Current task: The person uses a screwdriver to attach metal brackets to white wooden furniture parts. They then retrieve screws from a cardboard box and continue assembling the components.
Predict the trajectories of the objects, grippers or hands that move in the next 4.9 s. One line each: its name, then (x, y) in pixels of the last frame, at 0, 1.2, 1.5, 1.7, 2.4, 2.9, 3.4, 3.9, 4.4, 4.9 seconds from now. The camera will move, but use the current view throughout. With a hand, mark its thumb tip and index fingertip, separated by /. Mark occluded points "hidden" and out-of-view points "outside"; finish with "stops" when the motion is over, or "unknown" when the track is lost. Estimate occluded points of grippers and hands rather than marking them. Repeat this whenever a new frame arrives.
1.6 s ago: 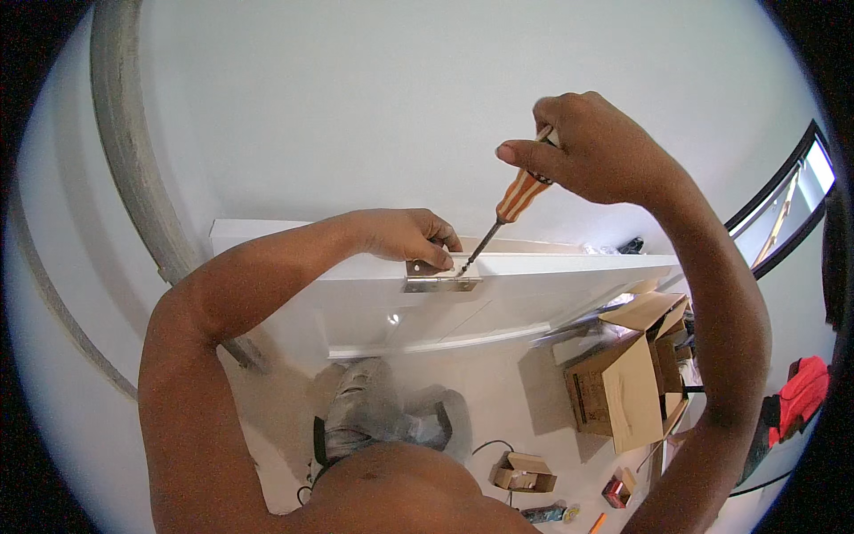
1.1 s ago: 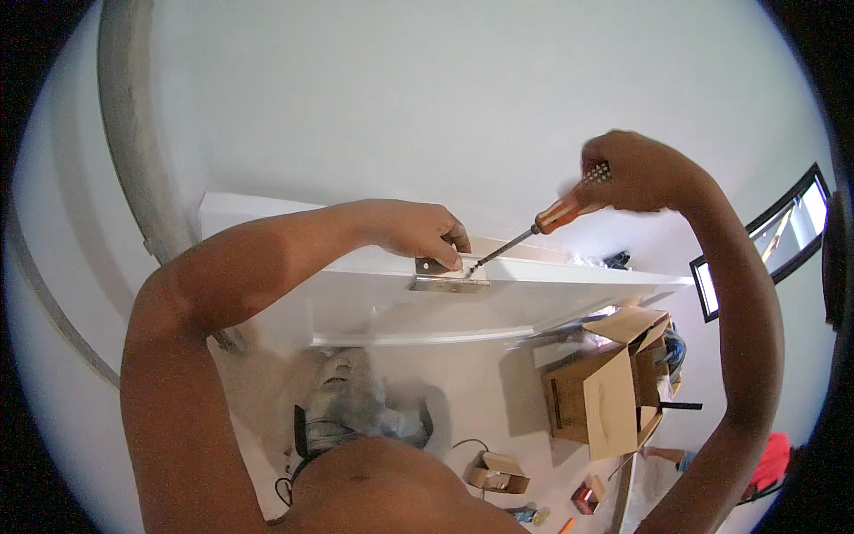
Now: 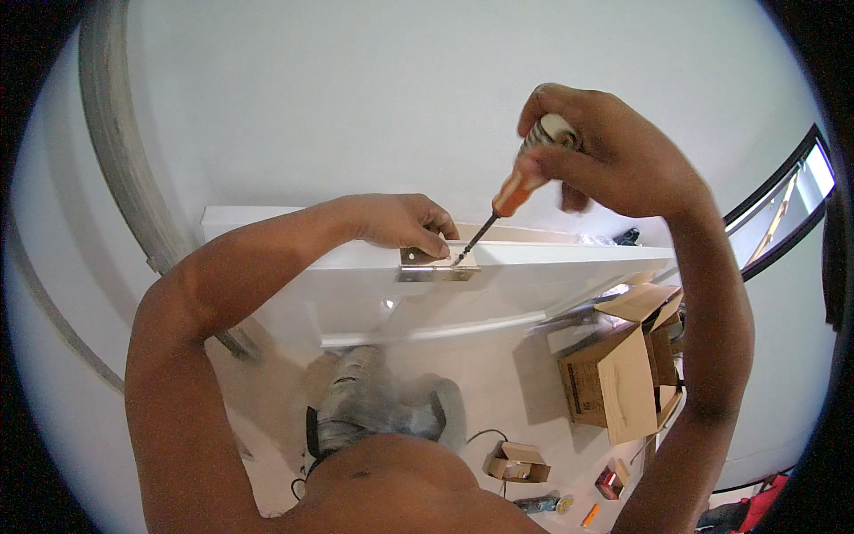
orange-handled screwdriver: (510, 198) (519, 191) (533, 201) (511, 195) (507, 200) (498, 200) (501, 206) (514, 197) stops
left hand: (450, 257)/(450, 246) (447, 258)/(445, 247) (447, 258)/(446, 251) (443, 259)/(447, 243) (461, 245)/(447, 240) (459, 244)/(450, 240) (471, 241)/(456, 244) stops
right hand: (521, 159)/(527, 135) (570, 91)/(535, 126) (621, 140)/(581, 147) (557, 96)/(535, 109) (537, 97)/(518, 105) (523, 87)/(499, 117) (520, 78)/(498, 121) (543, 84)/(518, 110) (537, 85)/(516, 122) (543, 88)/(521, 115)

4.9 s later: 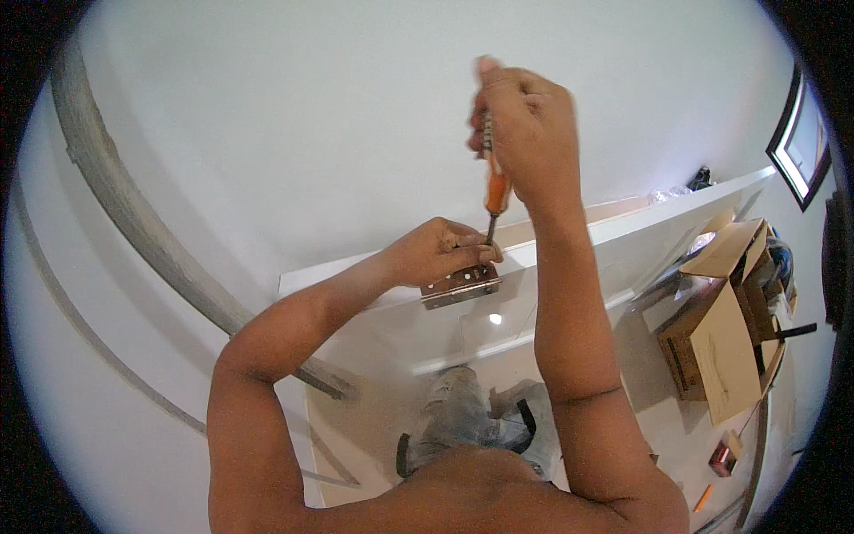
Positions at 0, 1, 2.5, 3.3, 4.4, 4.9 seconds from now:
orange-handled screwdriver: (498, 195) (484, 206) (469, 191) (454, 206) (449, 214) (466, 207)
left hand: (491, 255)/(491, 260) (489, 258)/(489, 265) (476, 262)/(476, 258) (434, 358)/(405, 302) (486, 331)/(475, 282) (489, 322)/(471, 275)
right hand: (474, 78)/(474, 115) (455, 76)/(451, 124) (402, 91)/(433, 134) (494, 86)/(501, 141) (504, 99)/(497, 144) (460, 88)/(469, 121)

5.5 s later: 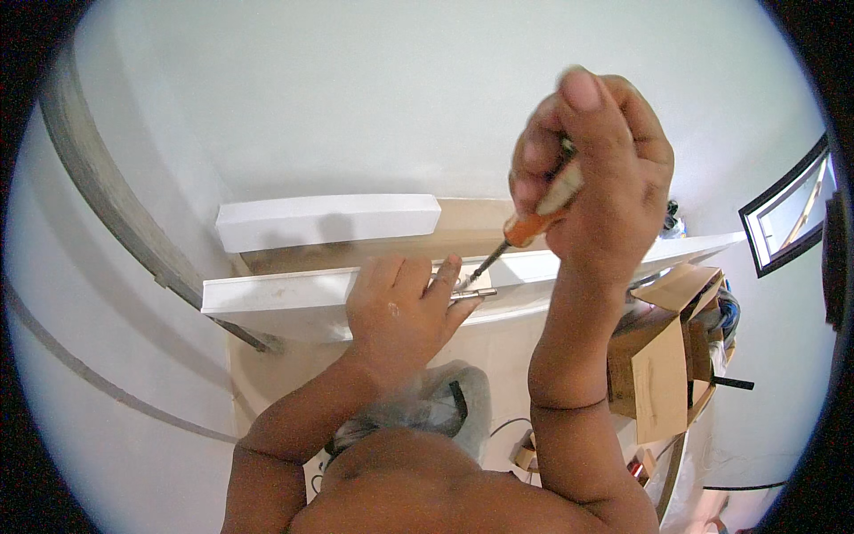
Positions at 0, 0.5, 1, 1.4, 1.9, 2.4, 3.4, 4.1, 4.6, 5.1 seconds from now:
orange-handled screwdriver: (528, 227) (533, 219) (625, 316) (560, 459) (507, 528) outside (653, 517) (720, 302) (711, 283) (697, 274)
left hand: (465, 309)/(453, 267) (432, 308)/(418, 260) (384, 305)/(370, 235) (354, 289)/(338, 234) (348, 264)/(323, 233) (341, 297)/(322, 247) (386, 414)/(389, 424) (411, 302)/(419, 328) (414, 302)/(411, 322) (417, 301)/(413, 317)
right hand: (591, 72)/(559, 124) (563, 64)/(536, 95) (606, 290)/(589, 287) (488, 436)/(496, 431) (460, 502)/(467, 501) outside (673, 510)/(684, 498) (746, 301)/(718, 304) (735, 279)/(708, 284) (726, 272)/(698, 274)

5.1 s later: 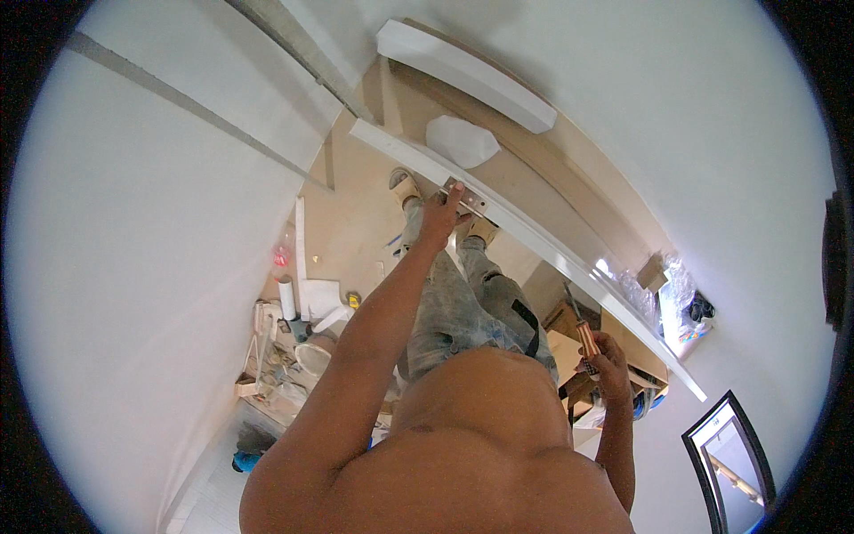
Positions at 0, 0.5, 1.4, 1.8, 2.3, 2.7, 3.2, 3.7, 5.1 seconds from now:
orange-handled screwdriver: (586, 335) (568, 328) (554, 230) (513, 164) (475, 159) (479, 157) (563, 186) (576, 236) (517, 298)
left hand: (459, 187)/(457, 188) (442, 246)/(444, 246) (466, 187)/(461, 187) (467, 188)/(465, 187) (469, 187)/(471, 190) (471, 188)/(471, 190) (466, 190)/(460, 203) (449, 206)/(447, 210) (470, 237)/(475, 231)
right hand: (593, 358)/(590, 337) (572, 344)/(572, 325) (543, 238)/(547, 238) (493, 170)/(505, 169) (460, 164)/(476, 163) (464, 164)/(480, 162) (543, 185)/(552, 188) (560, 239)/(567, 234) (518, 310)/(530, 292)

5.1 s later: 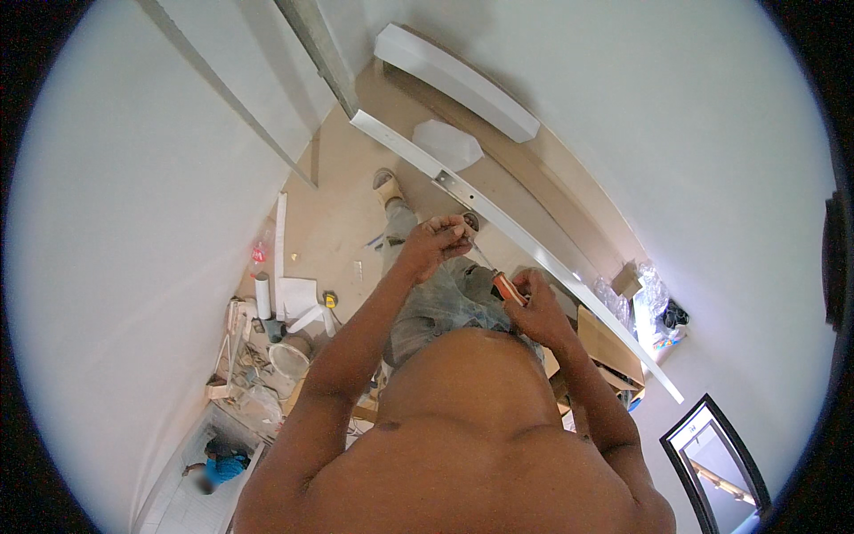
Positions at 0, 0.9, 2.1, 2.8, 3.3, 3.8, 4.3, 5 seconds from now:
orange-handled screwdriver: (504, 286) (463, 226) (461, 216) (459, 212) (456, 203) (454, 181) (455, 158) (458, 200)
left hand: (459, 228)/(463, 223) (448, 203)/(452, 208) (447, 202)/(454, 206) (440, 205)/(439, 201) (445, 208)/(453, 195) (441, 202)/(450, 193) (446, 200)/(454, 190) (449, 208)/(454, 197)
right hand: (506, 296)/(516, 281) (462, 252)/(474, 230) (458, 240)/(470, 219) (459, 234)/(469, 209) (452, 217)/(466, 210) (443, 176)/(480, 170) (442, 148)/(486, 115) (443, 232)/(463, 216)

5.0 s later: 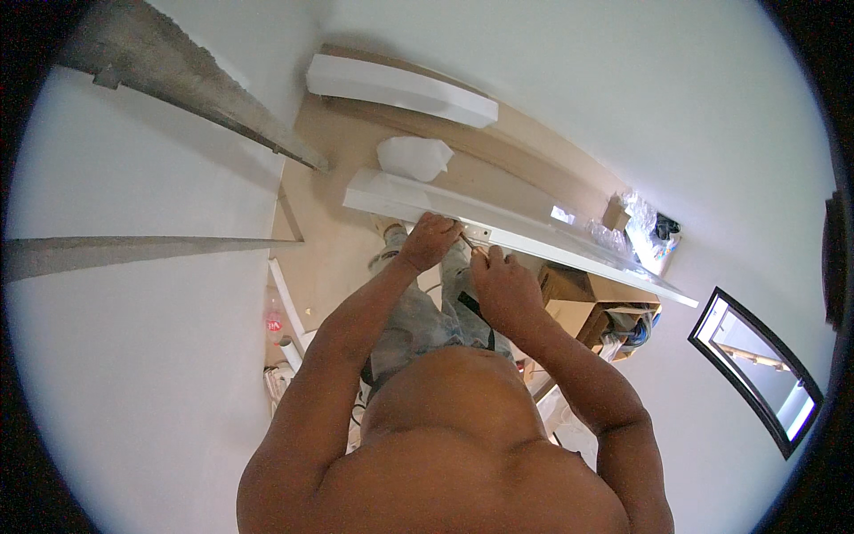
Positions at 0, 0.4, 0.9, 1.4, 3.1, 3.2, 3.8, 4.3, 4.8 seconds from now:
orange-handled screwdriver: (478, 251) (483, 251) (486, 251) (486, 249) (495, 246) (496, 248) (494, 236) stops
left hand: (457, 241)/(458, 229) (460, 241)/(461, 231) (464, 238)/(466, 232) (464, 237)/(467, 231) (455, 223)/(453, 216) (455, 224)/(453, 216) (459, 209)/(454, 203) (456, 202)/(455, 204) (458, 202)/(455, 198)
right hand: (476, 287)/(486, 263) (490, 282)/(500, 263) (499, 274)/(501, 253) (506, 271)/(501, 252) (503, 259)/(512, 246) (503, 255)/(512, 239) (504, 255)/(512, 244) (502, 254)/(505, 238) (500, 245)/(508, 234)

